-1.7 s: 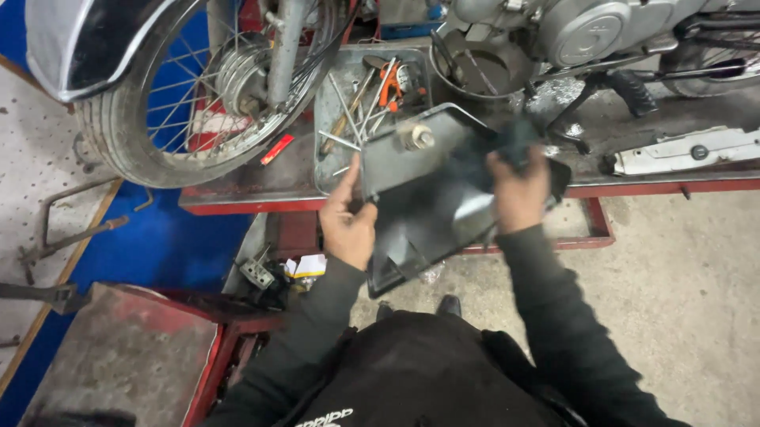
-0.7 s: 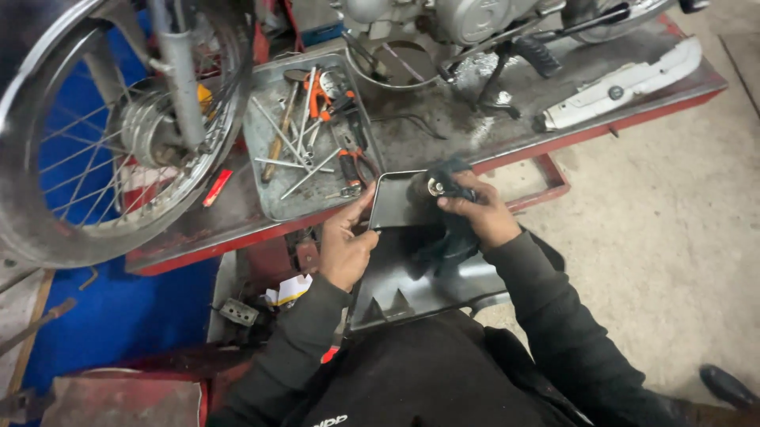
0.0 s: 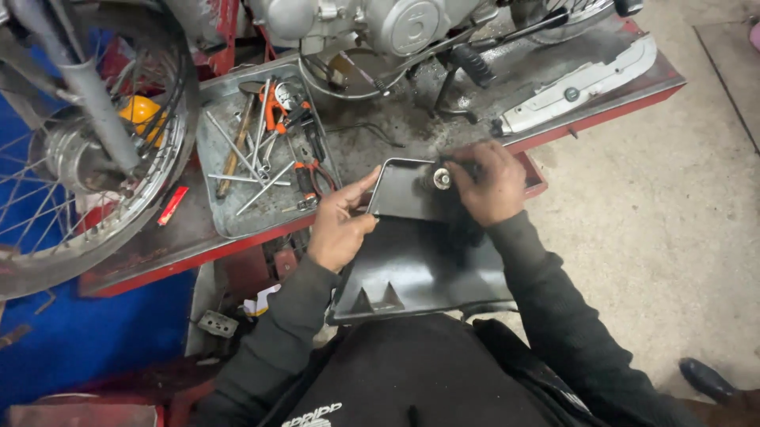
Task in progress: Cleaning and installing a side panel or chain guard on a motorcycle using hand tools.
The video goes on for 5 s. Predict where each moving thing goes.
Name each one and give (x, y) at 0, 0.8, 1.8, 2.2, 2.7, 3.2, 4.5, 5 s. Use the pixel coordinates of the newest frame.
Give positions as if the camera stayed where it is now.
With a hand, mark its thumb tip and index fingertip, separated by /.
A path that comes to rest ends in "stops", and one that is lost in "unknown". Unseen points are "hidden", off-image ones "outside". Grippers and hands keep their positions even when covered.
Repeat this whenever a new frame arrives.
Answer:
black side panel with orange decals: (425, 247) (485, 230) (516, 217) (519, 216) (518, 222) (521, 225) (418, 232) (403, 215)
dark green rag: (463, 202) (503, 185) (533, 170) (545, 169) (530, 174) (557, 185) (448, 184) (449, 187)
left hand: (374, 220)/(379, 163) (435, 201)/(450, 151) (470, 189)/(490, 140) (473, 186)/(490, 136) (475, 193)/(494, 145) (485, 182)/(513, 138) (381, 183)/(410, 139) (362, 177)/(379, 127)
right hand: (451, 163)/(458, 155) (518, 171)/(494, 154) (540, 174)/(532, 135) (545, 172)/(542, 140) (537, 180)/(540, 155) (562, 171)/(547, 157) (463, 187)/(437, 153) (446, 157)/(462, 128)

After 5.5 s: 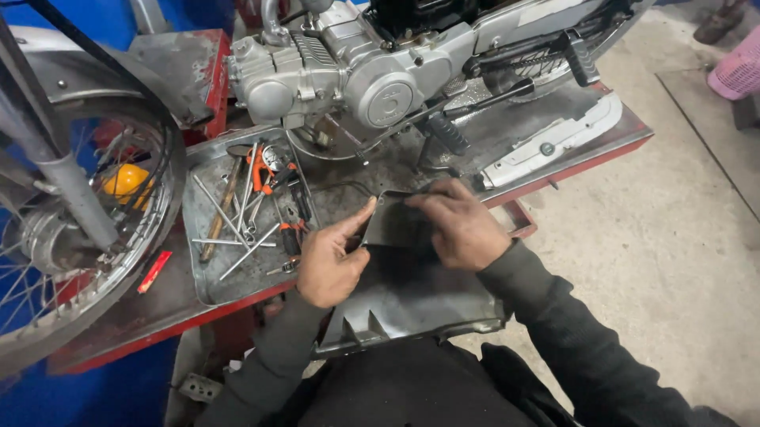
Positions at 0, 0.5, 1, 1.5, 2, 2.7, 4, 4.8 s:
black side panel with orange decals: (407, 280) (429, 272) (443, 262) (482, 252) (480, 245) (420, 231) (368, 200) outside
dark green rag: (427, 237) (452, 226) (469, 208) (472, 202) (476, 188) (490, 233) (276, 220) (277, 229)
left hand: (362, 252)/(373, 200) (383, 250)/(393, 197) (384, 241)/(390, 188) (426, 239)/(434, 187) (430, 231)/(432, 178) (352, 239)/(343, 179) (246, 256)/(278, 242) (413, 90)/(395, 63)
right hand: (437, 224)/(413, 206) (450, 225)/(461, 189) (471, 198)/(488, 169) (432, 231)/(434, 206) (464, 212)/(456, 181) (508, 175)/(510, 172) (394, 210)/(380, 154) (561, 60)/(571, 31)

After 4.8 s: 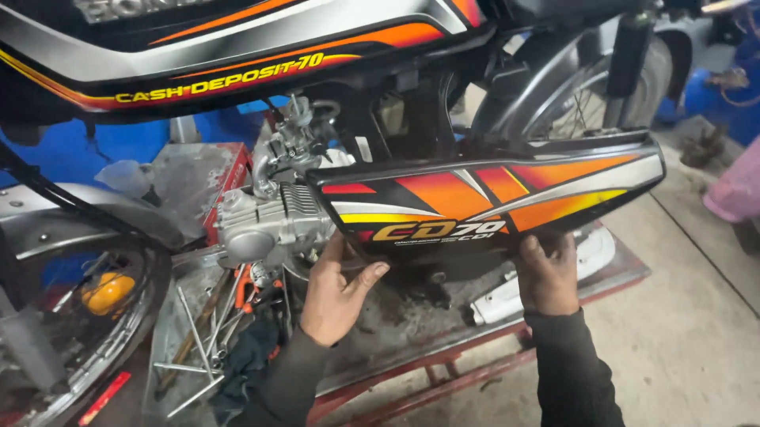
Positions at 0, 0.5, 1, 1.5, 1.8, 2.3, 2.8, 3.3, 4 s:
black side panel with orange decals: (481, 202) (462, 323) (387, 362) (390, 332) (384, 329) (377, 332) stops
dark green rag: (252, 356) (252, 356) (252, 356) (248, 346) (252, 352) (203, 378) (197, 376) (200, 384) (191, 391)
left hand: (382, 265)/(368, 234) (352, 381)/(350, 360) (306, 392)/(299, 361) (253, 383)/(233, 347) (239, 378)/(248, 351) (192, 403)/(179, 387) (213, 398)/(209, 384) (180, 411)/(184, 400) (159, 378)/(157, 383)
right hand: (532, 241)/(541, 211) (521, 341)/(517, 328) (424, 404)/(425, 362) (420, 338)/(422, 335) (418, 326)/(436, 325) (281, 314)/(279, 302) (270, 307)/(273, 297) (270, 295)/(279, 287) (198, 383)/(208, 357)

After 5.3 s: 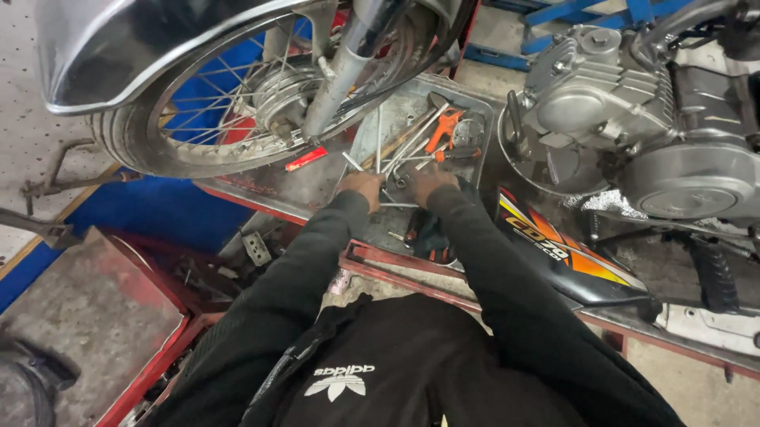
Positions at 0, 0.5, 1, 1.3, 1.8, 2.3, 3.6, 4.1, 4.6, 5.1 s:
small black bracket: hidden hidden (401, 167) (481, 142) outside outside outside outside outside outside
small metal bolt: hidden hidden hidden (513, 191) outside outside outside outside hidden hidden
left hand: (375, 198)/(385, 180) (387, 195)/(392, 179) (413, 174)/(405, 165) (513, 166)/(510, 152) outside outside outside outside outside outside
right hand: (420, 187)/(420, 177) (417, 179)/(419, 181) (425, 174)/(426, 161) (525, 188)/(523, 182) outside outside outside outside outside outside

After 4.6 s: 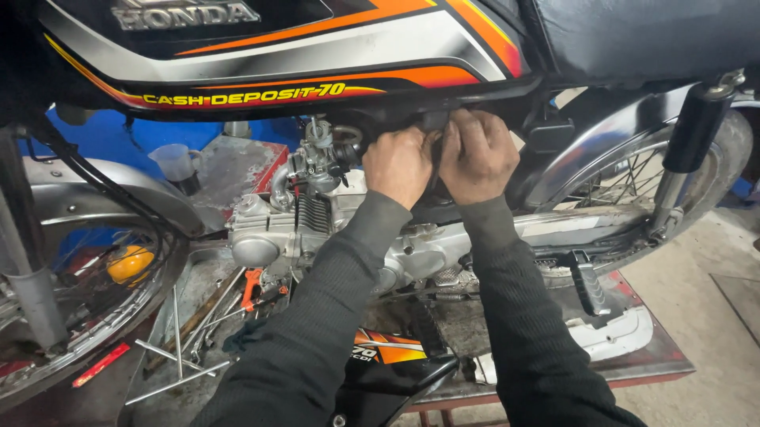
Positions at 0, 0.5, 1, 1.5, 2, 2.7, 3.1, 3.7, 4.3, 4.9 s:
left hand: (427, 135)/(423, 145) (428, 134)/(420, 144) (426, 135)/(420, 144) (428, 133)/(420, 145) (429, 134)/(420, 146) (426, 138)/(421, 144) (429, 135)/(421, 145) (429, 137)/(421, 145) (431, 147)/(428, 137) (310, 335)/(316, 326)

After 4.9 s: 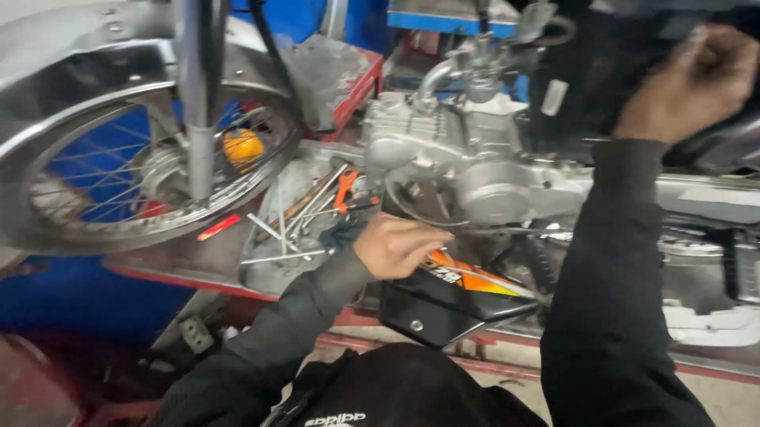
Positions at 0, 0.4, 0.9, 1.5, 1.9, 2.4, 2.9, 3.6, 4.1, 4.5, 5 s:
steel T-handle socket wrench: (281, 219) (281, 219) (281, 219) (281, 219) (288, 208) (390, 236) (721, 184) outside outside outside outside
left hand: (438, 243)/(446, 236) (297, 237)/(293, 227) (293, 232)/(291, 224) (299, 242)/(295, 239) (289, 223)/(289, 223) (387, 219)/(401, 217) (721, 149)/(744, 137) (739, 100)/outside outside outside (743, 88)/(759, 77)
right hand: (697, 35)/(695, 45) (480, 163)/(481, 166) (388, 204)/(391, 202) (331, 229)/(332, 226) (320, 256)/(320, 253) (417, 303)/(421, 291) (691, 295)/(700, 270) outside outside outside outside

